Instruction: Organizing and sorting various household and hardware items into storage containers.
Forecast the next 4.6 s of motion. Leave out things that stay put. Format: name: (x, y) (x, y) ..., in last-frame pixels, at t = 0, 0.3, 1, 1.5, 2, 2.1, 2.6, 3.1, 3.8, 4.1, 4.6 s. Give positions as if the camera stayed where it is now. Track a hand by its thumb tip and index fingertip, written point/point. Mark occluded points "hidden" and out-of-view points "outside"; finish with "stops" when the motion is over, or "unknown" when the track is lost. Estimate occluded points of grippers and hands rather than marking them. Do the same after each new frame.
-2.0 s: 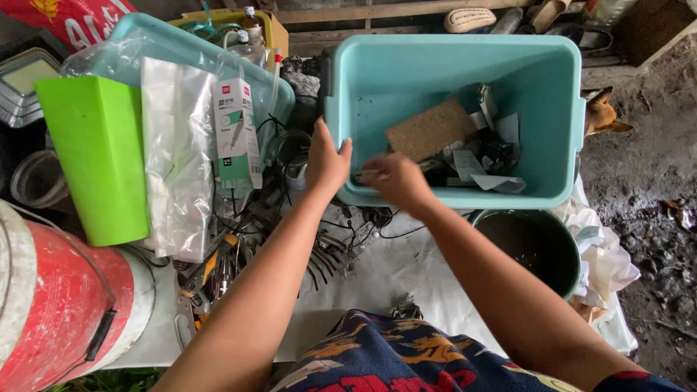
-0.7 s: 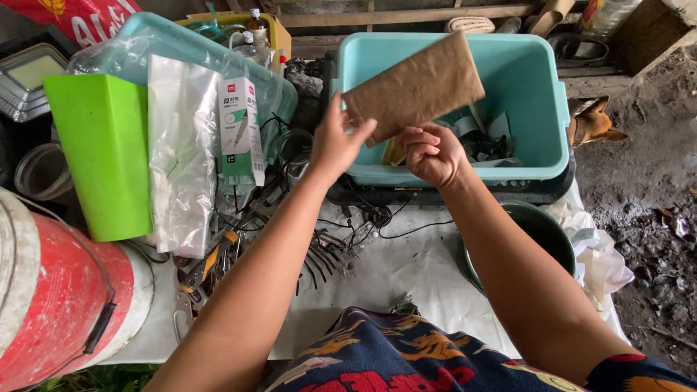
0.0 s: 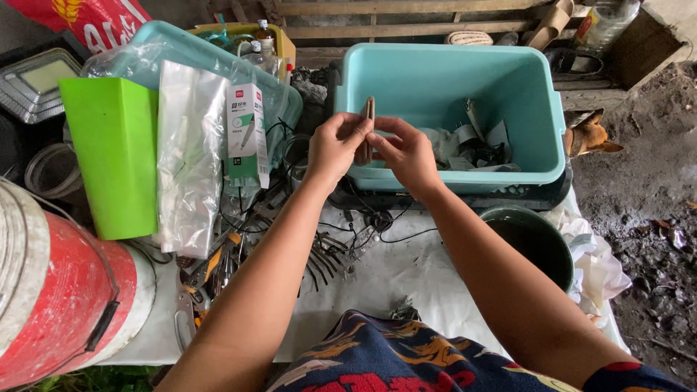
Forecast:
folded brown sandpaper: (367, 128) (369, 127) (362, 80) (278, 115) (268, 91) stops
black plastic packet: (482, 152) (482, 152) (482, 152) (482, 152) (482, 152) (482, 152) (474, 143) (469, 100) (285, 109) (265, 131) (280, 133)
small handwritten paper note: hidden hidden hidden hidden hidden hidden hidden (439, 117) (274, 121) (252, 111) (250, 127)
left hand: (369, 122)/(365, 123) (367, 124)/(360, 123) (352, 110)/(337, 83) (277, 135)/(250, 115) (355, 135)/(329, 117) (353, 136)/(328, 119) (347, 142)/(322, 124) (342, 144)/(317, 107) (279, 118)/(258, 116) (258, 139)/(207, 134) (346, 121)/(337, 93)
right hand: (372, 136)/(368, 123) (386, 128)/(392, 122) (376, 138)/(378, 144) (385, 169)/(387, 168) (403, 185)/(400, 176) (439, 170)/(451, 143) (467, 161)/(487, 142) (480, 116)/(484, 102) (362, 148)/(369, 127) (370, 165)/(370, 160) (373, 185)/(375, 180)

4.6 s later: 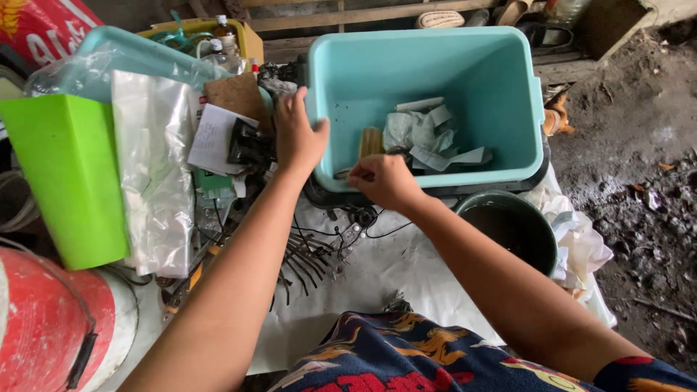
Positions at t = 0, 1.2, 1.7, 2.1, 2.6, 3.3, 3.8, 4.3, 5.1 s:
teal plastic bin: (424, 108) (417, 96) stops
folded white paper sheet: (449, 159) (418, 90) (323, 109) (253, 100) (298, 86) (296, 84) (235, 105) (232, 102) (303, 106)
left hand: (317, 115)/(305, 86) (328, 127)/(292, 85) (326, 116)/(319, 98) (258, 118)/(224, 87) (317, 103)/(261, 71) (283, 106)/(280, 98) (240, 107)/(212, 86) (317, 113)/(307, 93) (341, 129)/(296, 106)
right hand: (351, 181)/(353, 175) (431, 106)/(421, 91) (352, 166)/(324, 158) (354, 134)/(348, 132) (328, 107)/(327, 109) (354, 103)/(364, 95) (358, 152)/(359, 149) (357, 159)/(362, 152) (344, 118)/(340, 114)

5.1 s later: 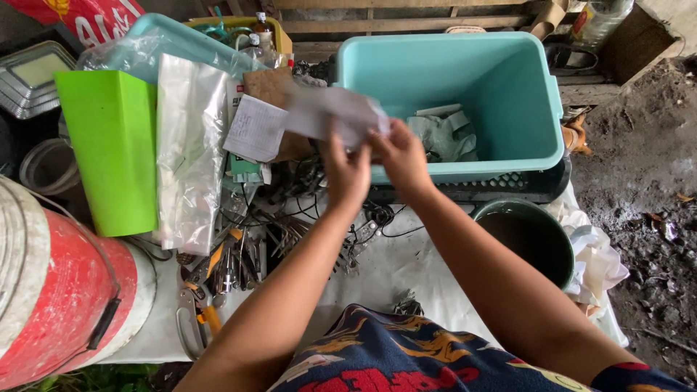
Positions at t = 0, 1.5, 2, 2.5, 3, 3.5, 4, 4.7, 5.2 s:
folded white paper sheet: (335, 117) (389, 134) (402, 157) (445, 144) (476, 155) (466, 139) (631, 186) (578, 240) (591, 250)
left hand: (368, 141)/(328, 116) (399, 140)/(388, 133) (384, 140)/(402, 145) (430, 144)/(438, 140) (429, 134)/(428, 132) (437, 132)/(442, 133) (438, 149)/(442, 146) (402, 187)/(417, 168) (402, 167)/(407, 155)
right hand: (372, 131)/(369, 127) (383, 152)/(406, 139) (398, 163)/(413, 152) (437, 157)/(444, 151) (534, 161)/(521, 163) (460, 211)/(497, 145) (628, 239)/(622, 197) (569, 273)/(547, 248) (547, 163)/(542, 159)

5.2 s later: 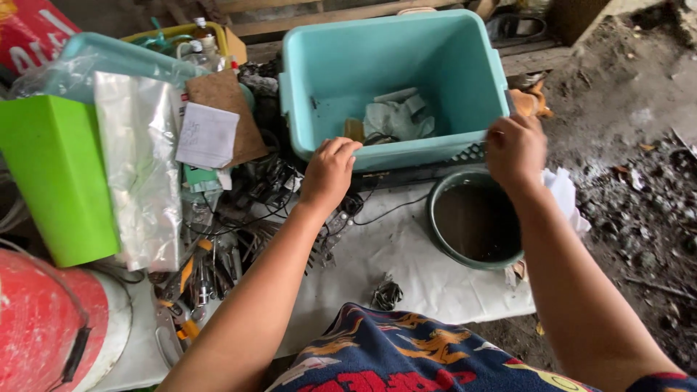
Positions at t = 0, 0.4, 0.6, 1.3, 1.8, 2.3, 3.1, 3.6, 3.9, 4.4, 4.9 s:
beige coiled extension cord: (379, 139) (369, 128) (365, 122) (349, 102) (329, 61) (302, 63) (280, 102) (276, 105) (271, 121) (254, 120) (137, 169)
left hand: (355, 157)/(358, 144) (329, 161)/(320, 152) (325, 163)/(316, 155) (323, 158)/(315, 152) (318, 116)/(324, 99) (294, 122)/(303, 124) (212, 189)/(204, 156) (207, 193)/(193, 165) (203, 191)/(195, 167) (240, 174)/(216, 153) (132, 182)/(184, 150)
right hand: (495, 136)/(490, 133) (380, 145)/(371, 135) (372, 164)/(362, 144) (378, 101)/(373, 105) (369, 79)/(348, 91) (332, 83)/(310, 96) (293, 117)/(290, 103) (293, 113)/(280, 113) (300, 111)/(278, 119) (278, 147)/(269, 128) (270, 177)/(258, 173)

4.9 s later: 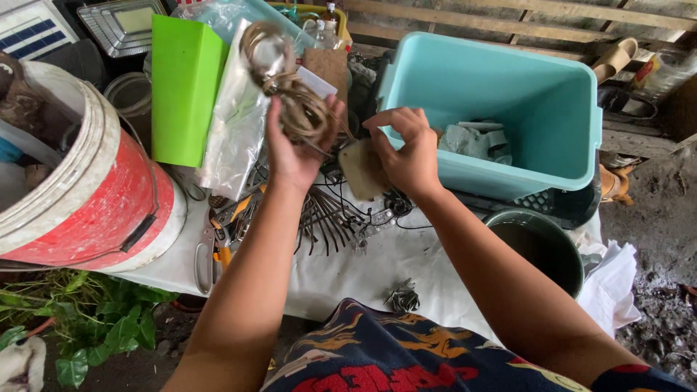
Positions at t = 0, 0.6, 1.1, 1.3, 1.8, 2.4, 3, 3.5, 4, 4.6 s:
beige coiled extension cord: (288, 87) (271, 80) (258, 74) (257, 72) (261, 76) (244, 89) (244, 96) (262, 63) (297, 68) (208, 72)
short curved gray strip: hidden (331, 128) (340, 109) (388, 122) hidden hidden hidden hidden hidden hidden
left hand: (277, 98)/(313, 90) (260, 90)/(298, 83) (255, 89)/(293, 83) (247, 84)/(284, 79) (247, 88)/(284, 62) (232, 92)/(263, 70) (229, 99)/(268, 79) (296, 80)/(266, 67) (299, 84)/(306, 88) (244, 104)/(227, 78)
right hand: (378, 130)/(371, 124) (336, 143)/(340, 124) (372, 124)/(361, 131) (411, 139)/(405, 144) (354, 165)/(355, 137) (354, 140)/(358, 125) (359, 136)/(363, 119) (364, 135)/(335, 151) (368, 139)/(332, 174) (306, 113)/(262, 137)

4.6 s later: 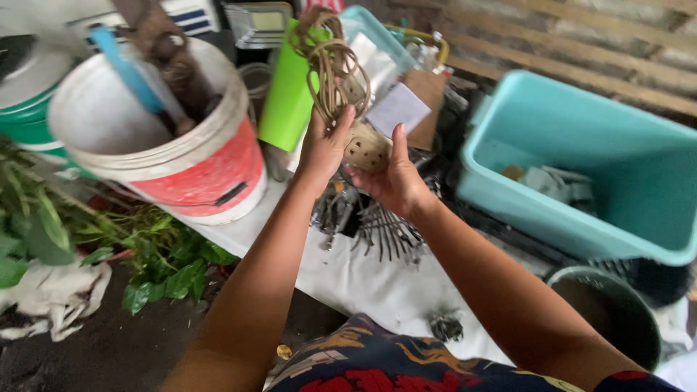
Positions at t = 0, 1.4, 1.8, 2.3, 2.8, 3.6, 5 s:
teal plastic bin: (588, 174) (588, 174) (588, 174) (586, 144) (588, 150) (582, 138) (583, 149)
beige coiled extension cord: (335, 74) hidden (147, 139) hidden hidden hidden hidden
crumpled white plastic bag: (553, 185) (553, 185) (553, 185) (553, 185) (546, 183) (579, 140) (510, 88)
left hand: (352, 107)/(340, 83) (192, 104)/(184, 99) (304, 63)/(303, 60) (474, 140)/(475, 117) (474, 146)/(465, 118) (475, 148)/(468, 103) (489, 136)/(475, 111)
right hand: (400, 125)/(354, 139) (301, 138)/(296, 139) (363, 131)/(360, 135) (497, 169)/(502, 175) (519, 203)/(545, 186) (626, 140)/(624, 138) (510, 141)/(511, 136)

